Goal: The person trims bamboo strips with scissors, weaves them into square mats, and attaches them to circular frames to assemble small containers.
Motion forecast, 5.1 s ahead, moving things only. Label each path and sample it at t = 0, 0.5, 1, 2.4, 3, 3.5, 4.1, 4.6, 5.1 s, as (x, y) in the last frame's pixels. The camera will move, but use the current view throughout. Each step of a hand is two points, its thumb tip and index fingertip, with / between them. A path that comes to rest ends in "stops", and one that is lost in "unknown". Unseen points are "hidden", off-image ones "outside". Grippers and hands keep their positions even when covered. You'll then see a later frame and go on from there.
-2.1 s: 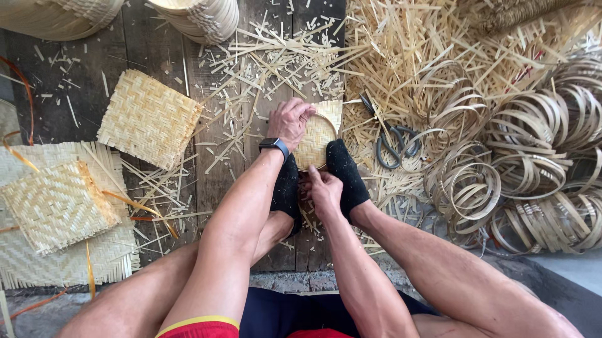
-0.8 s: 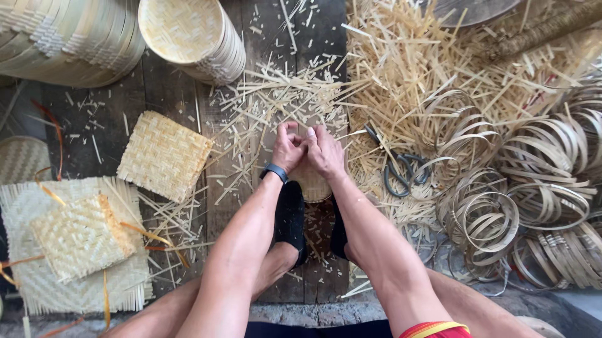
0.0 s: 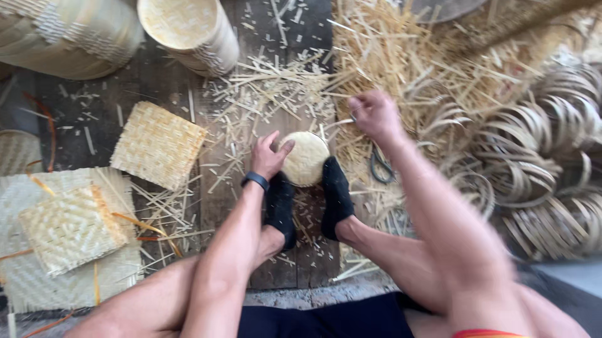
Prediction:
small round woven bamboo tray: (303, 159) (308, 158) (310, 136) (315, 150) (314, 152) stops
round wooden mold: hidden hidden (292, 135) (313, 155) (313, 155) (314, 157) stops
large metal scissors: (380, 161) (380, 161) (382, 148) (367, 180) (363, 167) (366, 161) (356, 152) stops
left hand: (290, 143)/(275, 132) (308, 161)/(289, 135) (301, 168)/(303, 151) (329, 159)/(302, 138) (332, 161)/(304, 141) (333, 167)/(312, 139) (332, 168)/(316, 144) (325, 176)/(324, 146) (326, 178)/(318, 143)
right hand: (349, 100)/(354, 101) (369, 181)/(367, 178) (380, 164)/(391, 151) (366, 194)/(387, 185) (374, 179)/(385, 174) (375, 165)/(388, 158) (368, 161)/(381, 150) (373, 157)/(381, 148) (374, 156)/(385, 149)

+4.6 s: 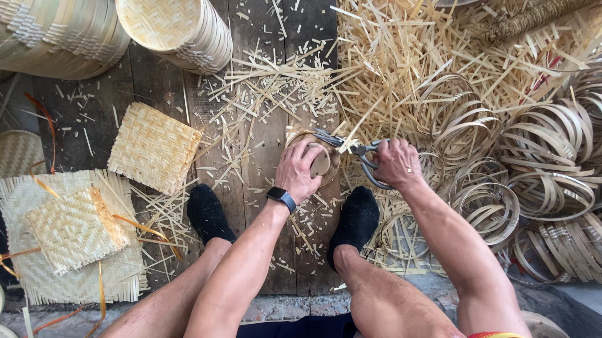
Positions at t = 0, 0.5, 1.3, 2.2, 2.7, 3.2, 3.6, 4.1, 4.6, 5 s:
small round woven bamboo tray: (313, 158) (314, 154) (313, 158) (312, 157) (314, 159) (318, 171) (317, 168) (316, 169) (312, 164) (319, 159)
round wooden mold: (315, 160) (316, 157) (316, 158) (316, 160) (315, 159) (317, 172) (315, 169) (316, 167) (312, 162) (325, 162)
large metal scissors: (357, 150) (359, 147) (357, 145) (353, 147) (377, 135) (371, 140) stops
left hand: (321, 175)/(320, 144) (323, 177)/(314, 141) (318, 176)/(329, 154) (327, 172)/(318, 143) (324, 165)/(314, 138) (330, 142)/(324, 140) (293, 143)/(290, 143) (294, 158)/(291, 154) (294, 180)/(299, 166) (308, 155)/(308, 149)
right hand: (377, 154)/(387, 145) (379, 153)/(391, 146) (365, 156)/(384, 146) (362, 159)/(383, 144) (378, 154)/(402, 150) (338, 156)/(340, 156) (339, 167)/(342, 166) (340, 169)/(340, 169) (332, 174)/(332, 176) (310, 178)/(338, 156)

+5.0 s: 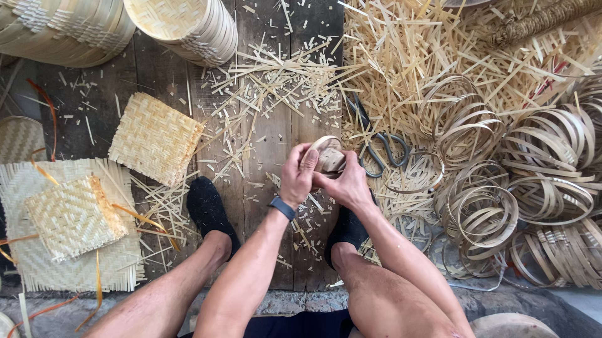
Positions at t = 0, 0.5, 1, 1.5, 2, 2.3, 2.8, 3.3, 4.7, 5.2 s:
small round woven bamboo tray: (323, 156) (289, 151) (301, 155) outside outside stops
round wooden mold: (329, 160) (350, 170) (338, 188) (340, 186) (336, 185) (309, 166) (307, 161) (307, 161) hidden (298, 161)
square woven bamboo mat: (156, 139) (156, 139) (156, 139) (156, 139) (156, 139) (156, 139) (156, 139) (151, 133) (305, 164) (322, 164)
left hand: (312, 151)/(313, 145) (258, 143)/(269, 141) (274, 168)/(283, 167) (156, 35)/(167, 31) (160, 42)/(165, 26) (293, 151)/(290, 142) (197, 152)/(160, 127) (183, 155)/(162, 138) (279, 169)/(271, 168) (312, 196)/(312, 191)
right hand: (313, 175)/(342, 154) (365, 176)/(354, 158) (346, 192)/(344, 177) (349, 189)/(344, 173) (345, 189)/(341, 171) (338, 152)/(319, 148) (334, 171)/(332, 171) (337, 172)/(334, 174) (325, 175)/(335, 157) (314, 193)/(312, 172)

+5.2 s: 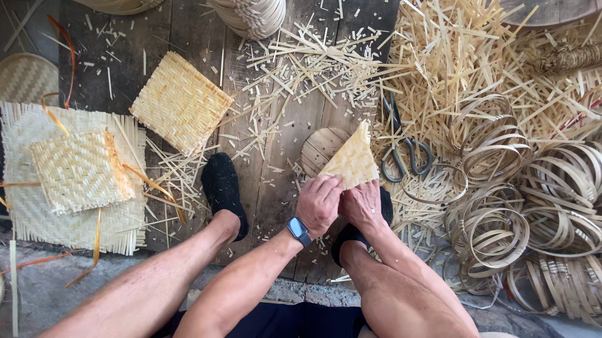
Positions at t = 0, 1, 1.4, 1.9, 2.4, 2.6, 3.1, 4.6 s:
square woven bamboo mat: (352, 160) (327, 152) (343, 151) stops
thin bamboo ring: (435, 182) (459, 203) (468, 211) (486, 196) (438, 226) (424, 236) (400, 240) (453, 273)
small bunch of bamboo rings: (497, 235) (497, 235) (497, 235) (497, 235) (497, 235) (497, 235) (497, 235) outside
left hand: (338, 191)/(339, 186) (301, 156)/(292, 147) (314, 145)/(291, 120) (450, 226)/(458, 209) (419, 198)/(428, 197) (415, 190)/(424, 188) (396, 154)/(385, 193) (371, 186)/(369, 182)
right hand: (336, 187)/(338, 166) (418, 188)/(439, 172) (483, 201)/(480, 190) (446, 224)/(452, 217) (459, 225)/(483, 215) (433, 208)/(442, 195) (398, 205)/(400, 192) outside

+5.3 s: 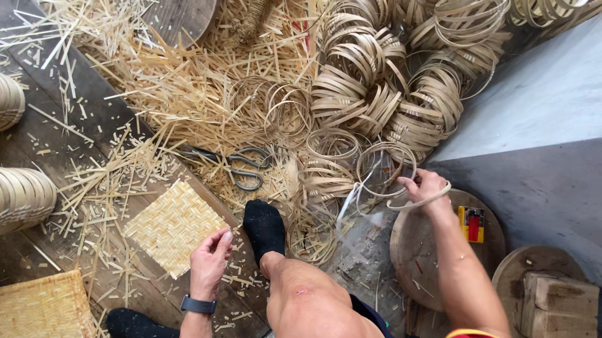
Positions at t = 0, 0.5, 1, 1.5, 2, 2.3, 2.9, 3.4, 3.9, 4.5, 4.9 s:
small bunch of bamboo rings: (390, 174) (377, 183) hidden hidden hidden hidden hidden hidden hidden hidden hidden
large bundle of bamboo rings: (426, 113) (424, 111) (455, 106) (425, 71) (426, 105) stops
thin bamboo ring: hidden hidden hidden hidden (284, 167) (284, 167) (289, 156) (314, 153) (323, 152) (317, 148) (266, 182)
left hand: (227, 235)/(228, 230) (225, 240)/(225, 236) (223, 239)/(222, 235) (226, 244)/(224, 239) (231, 241)/(230, 237) (246, 241)/(244, 237) (267, 220)/(260, 210) (298, 174)/(297, 165) (314, 172)/(312, 161) (312, 168)/(314, 157) (240, 181)/(252, 173)
right hand: (402, 177)/(414, 171) (401, 150)/(420, 105) (460, 125)/(474, 102) (388, 150)/(413, 97) (366, 194)/(365, 162) (376, 221)/(393, 214) (293, 176)/(291, 172) (336, 171)/(331, 169) (335, 185)/(337, 176) (322, 180)/(325, 169) (309, 172)/(318, 144)

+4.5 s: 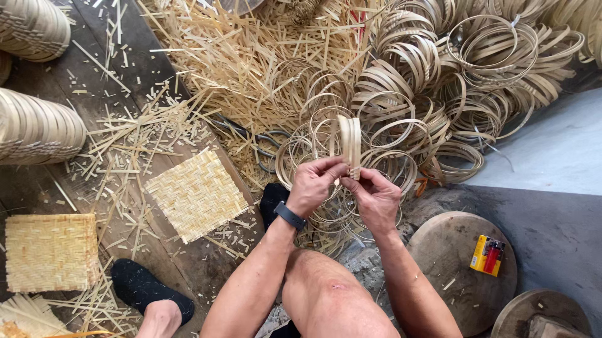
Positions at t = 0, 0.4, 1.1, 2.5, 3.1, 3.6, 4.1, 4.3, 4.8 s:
thin bamboo ring: (350, 147) (293, 169) (227, 233) (171, 208) (172, 195) (200, 199) stops
left hand: (341, 165)/(344, 156) (269, 163)/(281, 157) (144, 185)/(177, 218) (108, 204)/(134, 207) (122, 198)/(136, 203) (178, 210)/(171, 206) stops
right hand: (348, 180)/(353, 170) (337, 169)/(354, 143) (196, 209)/(191, 208) (187, 160)/(186, 180) (199, 169)/(194, 179) (217, 184)/(217, 176) (219, 179)/(221, 173) stops

